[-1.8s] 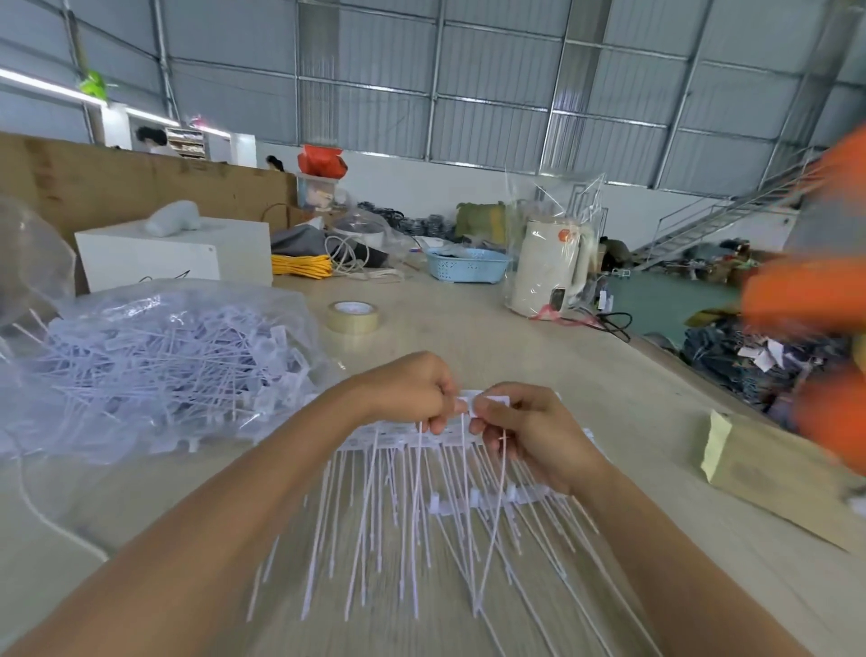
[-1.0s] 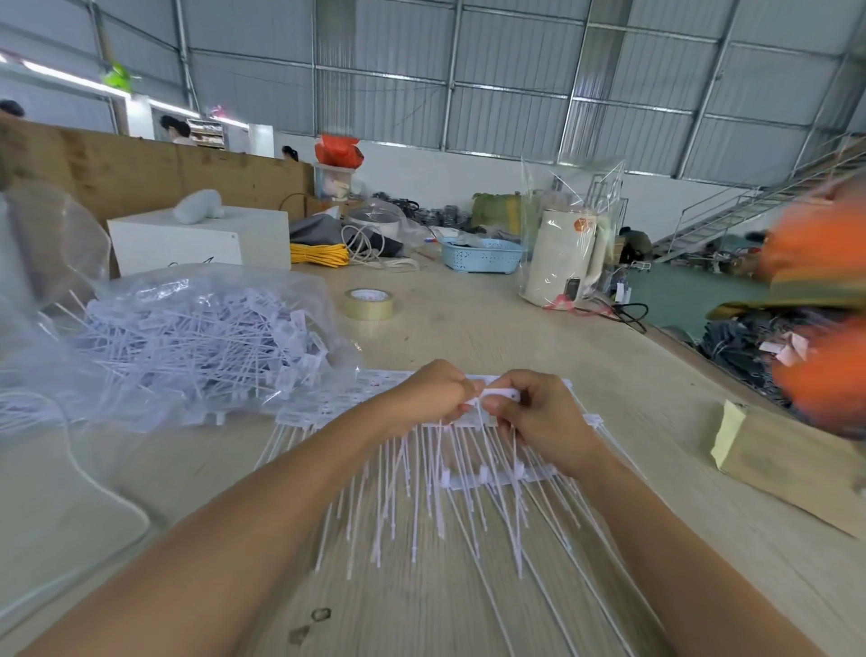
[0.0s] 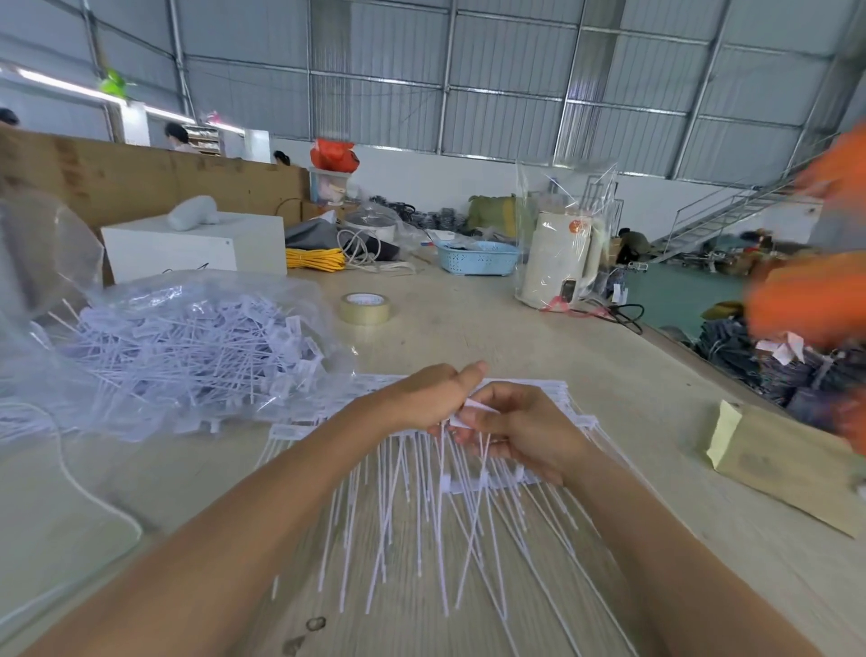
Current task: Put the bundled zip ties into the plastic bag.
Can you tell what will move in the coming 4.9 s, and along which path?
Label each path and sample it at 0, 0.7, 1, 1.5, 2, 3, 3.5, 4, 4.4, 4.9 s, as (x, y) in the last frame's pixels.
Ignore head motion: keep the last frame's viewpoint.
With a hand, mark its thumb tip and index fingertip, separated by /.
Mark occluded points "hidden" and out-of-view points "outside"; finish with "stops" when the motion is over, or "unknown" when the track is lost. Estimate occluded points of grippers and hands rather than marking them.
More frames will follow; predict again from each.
bunch of white zip ties: (483, 433) (506, 426) (503, 422) (590, 410) (509, 426) (502, 422) (573, 407) (490, 432) (504, 419) (494, 426)
short strip of white zip ties: (444, 420) (446, 410) (443, 409) (439, 399) (450, 418) (441, 406) (449, 394) (452, 417) (464, 400) (454, 399)
left hand: (484, 357)/(462, 415) (476, 388)/(452, 412) (469, 390)/(448, 402) (470, 380)/(457, 406) (456, 413)/(470, 416) (466, 385)/(458, 400) (475, 376)/(464, 400) (467, 364)/(453, 401) (472, 367)/(459, 394) (473, 367)/(465, 388)
right hand: (459, 415)/(464, 418) (476, 403)/(480, 414) (477, 398)/(481, 408) (588, 358)/(587, 368) (476, 399)/(479, 409) (480, 396)/(480, 398) (575, 362)/(576, 370) (464, 403)/(467, 418) (491, 382)/(497, 388) (479, 392)/(481, 398)

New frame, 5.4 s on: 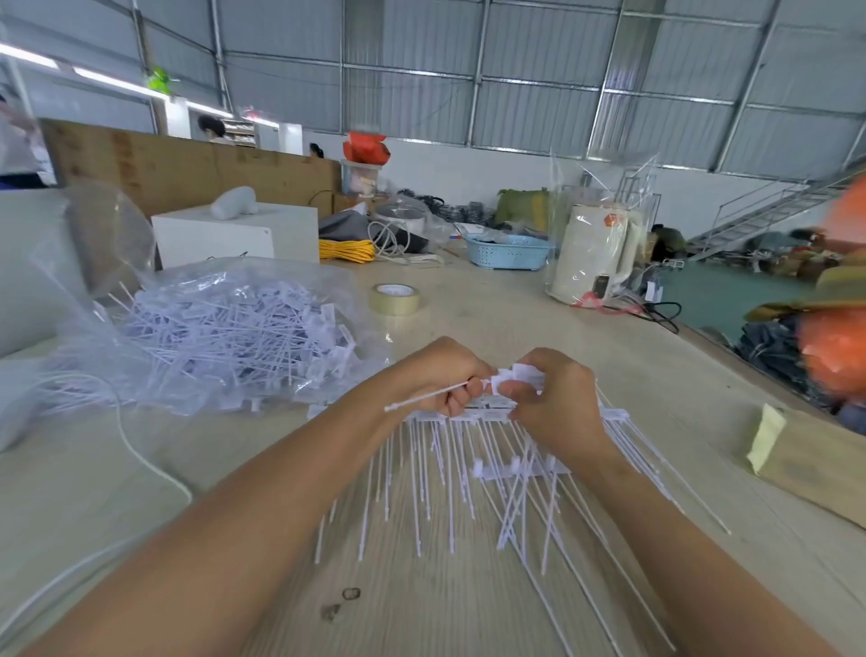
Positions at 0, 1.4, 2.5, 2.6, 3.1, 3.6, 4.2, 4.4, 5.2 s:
bunch of white zip ties: (524, 406) (522, 397) (471, 358) (472, 356) (487, 377) (285, 344) (282, 296) hidden hidden
left hand: (489, 376)/(480, 376) (545, 420)/(544, 428) (483, 346)/(484, 377) (481, 335)/(487, 370) (492, 363)/(498, 401) (287, 342)/(268, 375) (278, 315)/(275, 302) (265, 319)/(261, 299) (486, 401)/(478, 402)
right hand: (504, 376)/(515, 379) (538, 347)/(539, 354) (520, 412)/(524, 391) (518, 425)/(528, 401) (493, 329)/(500, 353) (333, 281)/(342, 262) (360, 313)/(352, 227) (367, 322)/(351, 235) (582, 408)/(593, 426)

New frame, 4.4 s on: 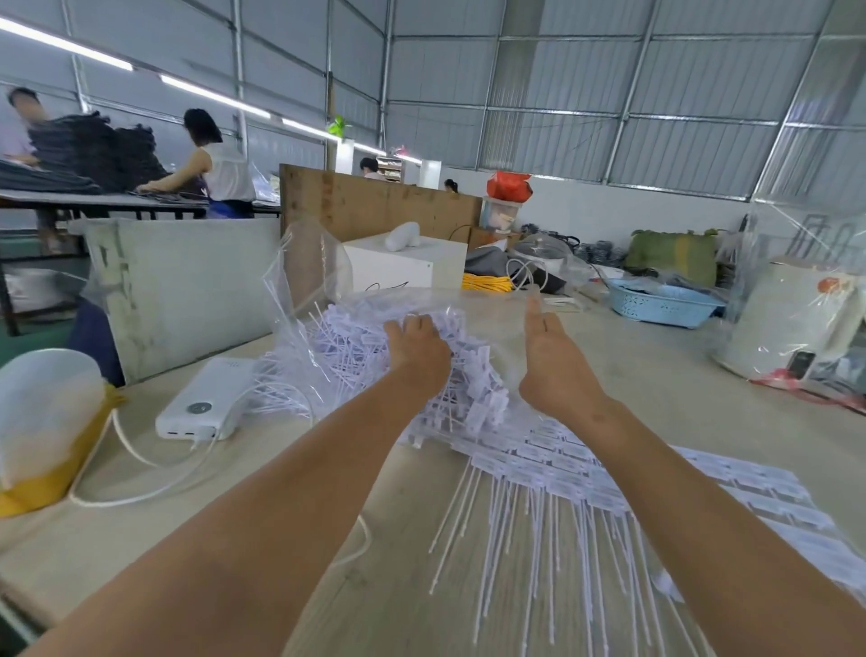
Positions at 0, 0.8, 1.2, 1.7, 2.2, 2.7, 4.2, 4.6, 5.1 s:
long strip of white zip ties: hidden (617, 506) (639, 513) (700, 461) (610, 514) (579, 507) (589, 493) (598, 493) (597, 499)
clear plastic bag of zip ties: (395, 359) (415, 369) stops
left hand: (429, 354)/(425, 333) (671, 496)/(656, 493) (697, 543)/(677, 515) (748, 475)/(737, 452) (744, 484)/(702, 484) (790, 511)/(756, 534) (740, 526)/(743, 511) (752, 494)/(746, 511) (724, 508)/(751, 534)
right hand: (534, 375)/(532, 284) (808, 537)/(822, 565) (844, 577)/(837, 535) outside (792, 531)/(804, 539) (786, 516)/(794, 525) (762, 497)/(747, 492) (775, 499)/(779, 506) (847, 489)/(858, 498)

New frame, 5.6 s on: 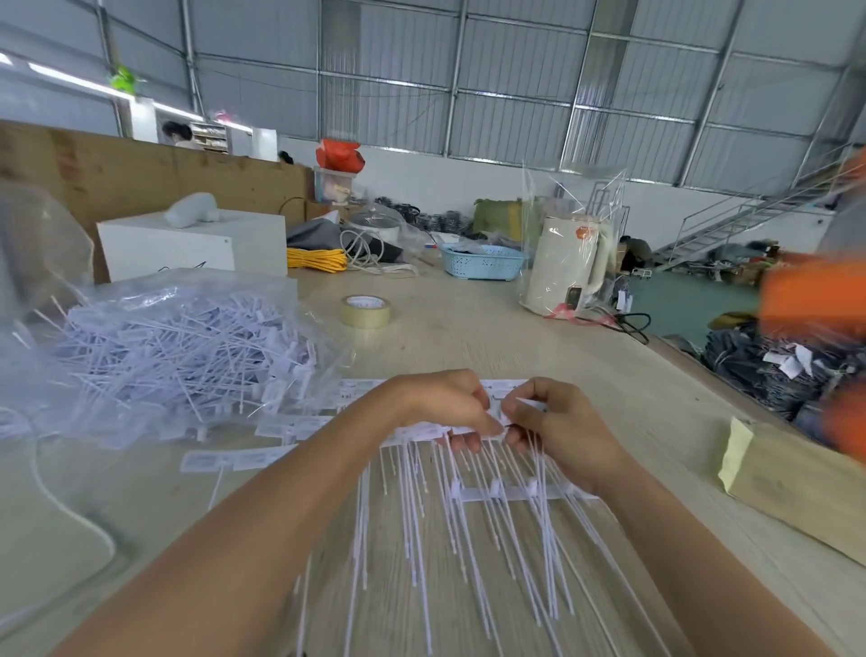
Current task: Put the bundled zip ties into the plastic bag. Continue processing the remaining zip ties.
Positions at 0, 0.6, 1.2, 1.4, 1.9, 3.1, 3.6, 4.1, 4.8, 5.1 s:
long strip of white zip ties: (379, 440) (393, 433) (399, 382) (412, 394) (408, 443) (407, 432) (406, 431) (411, 420) (406, 422) (408, 430)
bunch of white zip ties: (534, 440) (531, 437) (577, 475) (589, 478) (560, 427) (557, 427) (523, 435) (532, 430) (530, 420) (590, 407)
left hand: (502, 428)/(490, 427) (480, 409)/(468, 419) (495, 349)/(486, 369) (514, 359)/(500, 384) (501, 433)/(505, 443) (485, 413)/(475, 421) (483, 417)/(488, 421) (489, 410)/(477, 431) (483, 395)/(471, 401) (471, 407)/(478, 434)
right hand: (504, 402)/(503, 410) (501, 413)/(504, 418) (545, 459)/(549, 465) (549, 478)/(557, 479) (526, 389)/(532, 401) (547, 407)/(538, 400) (498, 413)/(503, 421) (506, 401)/(513, 401) (504, 395)/(513, 396) (585, 361)/(591, 372)

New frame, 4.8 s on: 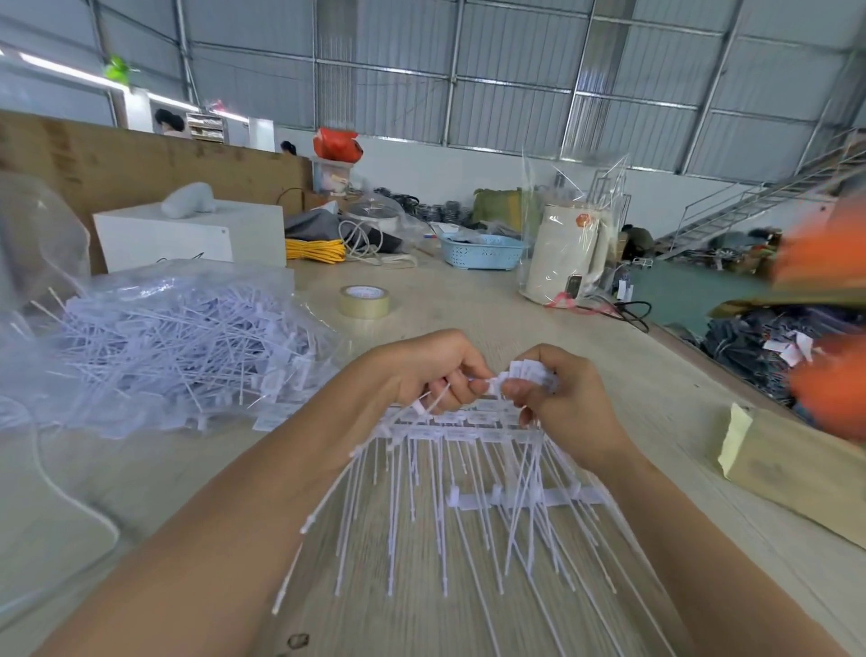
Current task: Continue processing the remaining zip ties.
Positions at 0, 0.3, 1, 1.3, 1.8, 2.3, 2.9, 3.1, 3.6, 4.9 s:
long strip of white zip ties: (406, 410) (408, 418) (411, 411) (413, 407) (412, 404) (394, 399) (350, 429) stops
bunch of white zip ties: (529, 406) (589, 393) (528, 422) (531, 424) (531, 419) (599, 392) (594, 343) (576, 343) (402, 357) hidden
clear plastic bag of zip ties: (179, 347) (179, 347) (179, 347) (179, 347) (179, 347) (179, 347) (179, 347) (179, 347) (179, 347) (156, 341)
left hand: (482, 382)/(469, 388) (470, 394)/(477, 421) (483, 410)/(484, 411) (488, 400)/(482, 393) (482, 396)/(476, 402) (468, 377)/(469, 391) (594, 426)/(578, 409) (590, 398)/(588, 386) (394, 363)/(383, 398) (233, 340)/(219, 318)
right hand: (502, 382)/(512, 383) (584, 348)/(590, 358) (497, 391)/(501, 395) (498, 396)/(500, 398) (496, 393)/(512, 395) (597, 356)/(601, 352) (577, 302)/(593, 301) (564, 300)/(573, 291) (395, 330)/(400, 332) (334, 338)/(303, 272)

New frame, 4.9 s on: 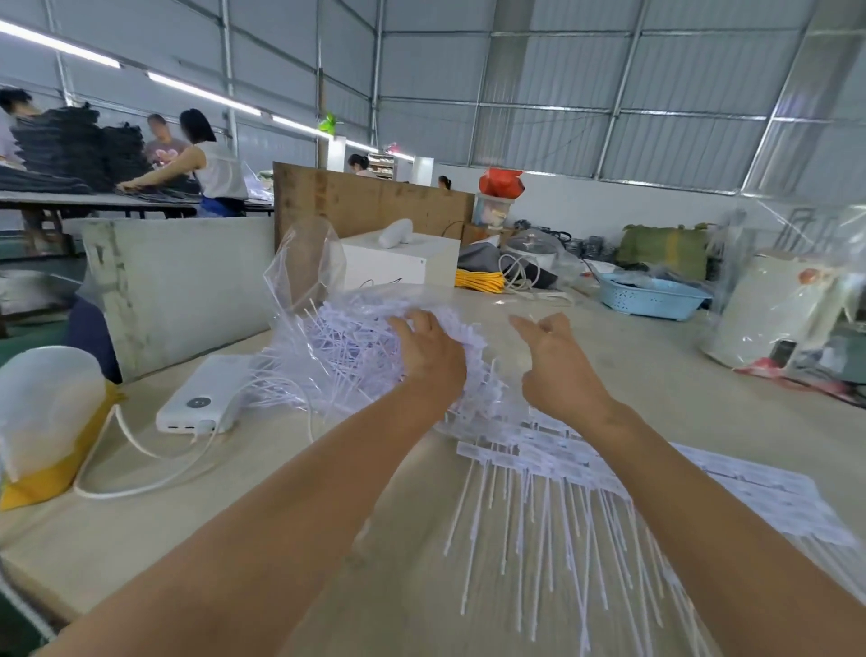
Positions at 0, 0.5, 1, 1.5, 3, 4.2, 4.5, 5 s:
long strip of white zip ties: (521, 463) (521, 463) (555, 482) (559, 487) (626, 478) (658, 479) (655, 479) (640, 469)
small bunch of white zip ties: hidden hidden hidden hidden (769, 508) (764, 528) (762, 530) (772, 518)
clear plastic bag of zip ties: (386, 355) (408, 363) stops
left hand: (437, 363)/(424, 340) (635, 472)/(638, 473) (647, 520)/(630, 489) (634, 521)/(620, 487) (699, 470)/(712, 484) (705, 466)/(688, 497) (714, 468)/(683, 486) (695, 469)/(692, 480)
right hand: (534, 377)/(511, 311) (732, 502)/(716, 473) (729, 510)/(714, 490) (724, 508)/(709, 488) (726, 472)/(731, 486) (721, 482)/(711, 480) (716, 482)/(717, 495) (727, 474)/(727, 483)

